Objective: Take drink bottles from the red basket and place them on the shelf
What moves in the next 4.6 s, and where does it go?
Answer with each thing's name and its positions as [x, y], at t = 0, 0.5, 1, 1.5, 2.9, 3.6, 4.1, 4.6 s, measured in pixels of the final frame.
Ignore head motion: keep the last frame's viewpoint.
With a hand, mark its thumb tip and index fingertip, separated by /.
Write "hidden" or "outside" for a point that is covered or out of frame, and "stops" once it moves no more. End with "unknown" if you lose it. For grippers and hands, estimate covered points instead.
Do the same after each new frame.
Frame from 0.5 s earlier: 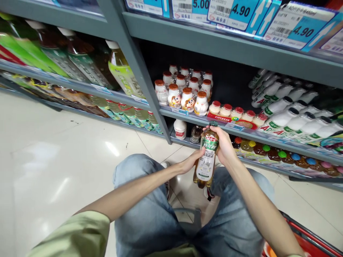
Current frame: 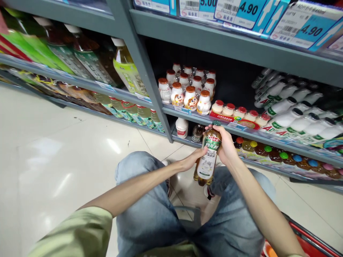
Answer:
left hand: [207, 146]/[216, 158] [208, 147]/[216, 155] [208, 148]/[216, 156] [208, 148]/[217, 159] [204, 138]/[215, 142] [206, 145]/[217, 149] [205, 145]/[216, 149] [211, 156]/[211, 147]

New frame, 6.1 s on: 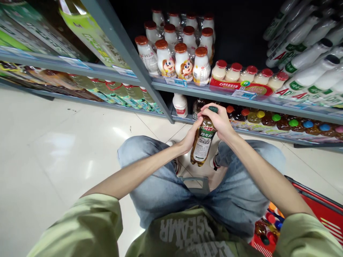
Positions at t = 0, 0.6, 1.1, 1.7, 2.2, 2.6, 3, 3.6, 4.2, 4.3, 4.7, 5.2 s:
left hand: [201, 117]/[209, 122] [202, 117]/[210, 120] [202, 117]/[210, 123] [202, 117]/[212, 121] [202, 115]/[217, 129] [202, 116]/[211, 128] [203, 117]/[207, 124] [203, 118]/[207, 125] [205, 118]/[209, 126] [205, 118]/[209, 126] [207, 119]/[213, 131] [195, 112]/[216, 128]
right hand: [202, 111]/[202, 110] [203, 112]/[202, 111] [204, 112]/[202, 112] [204, 112]/[203, 112] [207, 110]/[209, 110] [199, 109]/[200, 107] [201, 110]/[200, 106] [204, 111]/[201, 106] [200, 111]/[200, 107] [200, 112]/[200, 108] [201, 109]/[203, 104] [199, 106]/[201, 102]

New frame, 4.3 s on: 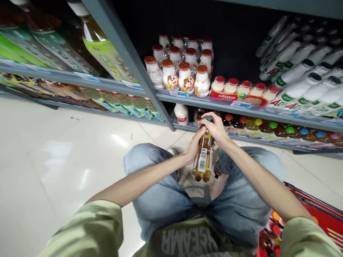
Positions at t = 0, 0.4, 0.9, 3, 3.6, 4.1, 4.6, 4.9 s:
amber drink bottle with green cap: [204, 151] [207, 151] [206, 151] [191, 149] hidden hidden hidden hidden
left hand: [207, 126]/[210, 134] [208, 128]/[214, 138] [197, 121]/[217, 135] [164, 122]/[194, 121] [182, 113]/[202, 126] [186, 114]/[205, 130] [189, 114]/[207, 131] [193, 115]/[209, 133]
right hand: [201, 121]/[201, 117] [203, 119]/[205, 114] [201, 115]/[202, 112] [186, 157]/[193, 144] unknown

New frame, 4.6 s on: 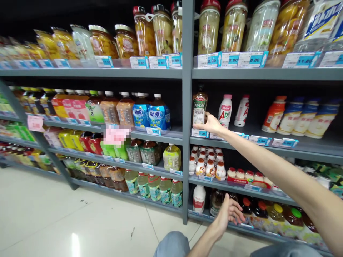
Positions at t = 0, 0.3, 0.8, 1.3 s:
right hand: [194, 126]/[200, 117] [192, 126]/[200, 116] [192, 126]/[201, 115] [224, 164]/[214, 155]

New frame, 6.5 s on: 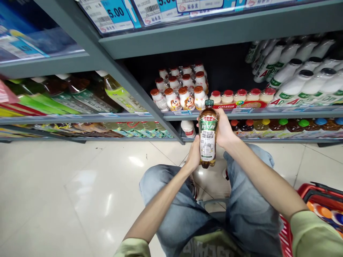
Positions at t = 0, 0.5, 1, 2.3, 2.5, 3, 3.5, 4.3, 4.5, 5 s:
amber drink bottle with green cap: [207, 135] [209, 137] [210, 136] [211, 144] [210, 144] [210, 145] [210, 148] [218, 137] stops
right hand: [213, 106]/[208, 112] [214, 110]/[208, 113] [215, 110]/[211, 113] [214, 114]/[209, 115] [214, 114]/[209, 115] [215, 115]/[210, 114] [209, 111]/[206, 115] [220, 105]/[221, 108] [220, 102]/[221, 107] [218, 105]/[219, 108]

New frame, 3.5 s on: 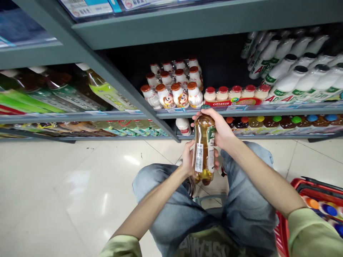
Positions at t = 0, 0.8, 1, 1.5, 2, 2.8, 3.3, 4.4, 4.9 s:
amber drink bottle with green cap: [204, 148] [213, 136] [214, 135] [213, 137] [205, 140] [206, 142] [208, 141] [209, 139] [216, 143]
left hand: [194, 139]/[214, 147] [207, 135]/[213, 137] [213, 145]/[213, 132] [216, 158]/[214, 135] [194, 138]/[216, 147] [196, 136]/[218, 145] [197, 135]/[219, 150] [204, 145]/[207, 138] [215, 156]/[218, 134]
right hand: [203, 109]/[200, 113] [214, 103]/[216, 106] [214, 100]/[215, 105] [212, 102]/[213, 106] [207, 101]/[202, 105] [209, 105]/[207, 109] [210, 104]/[208, 108] [206, 106]/[208, 109] [219, 107]/[218, 103]

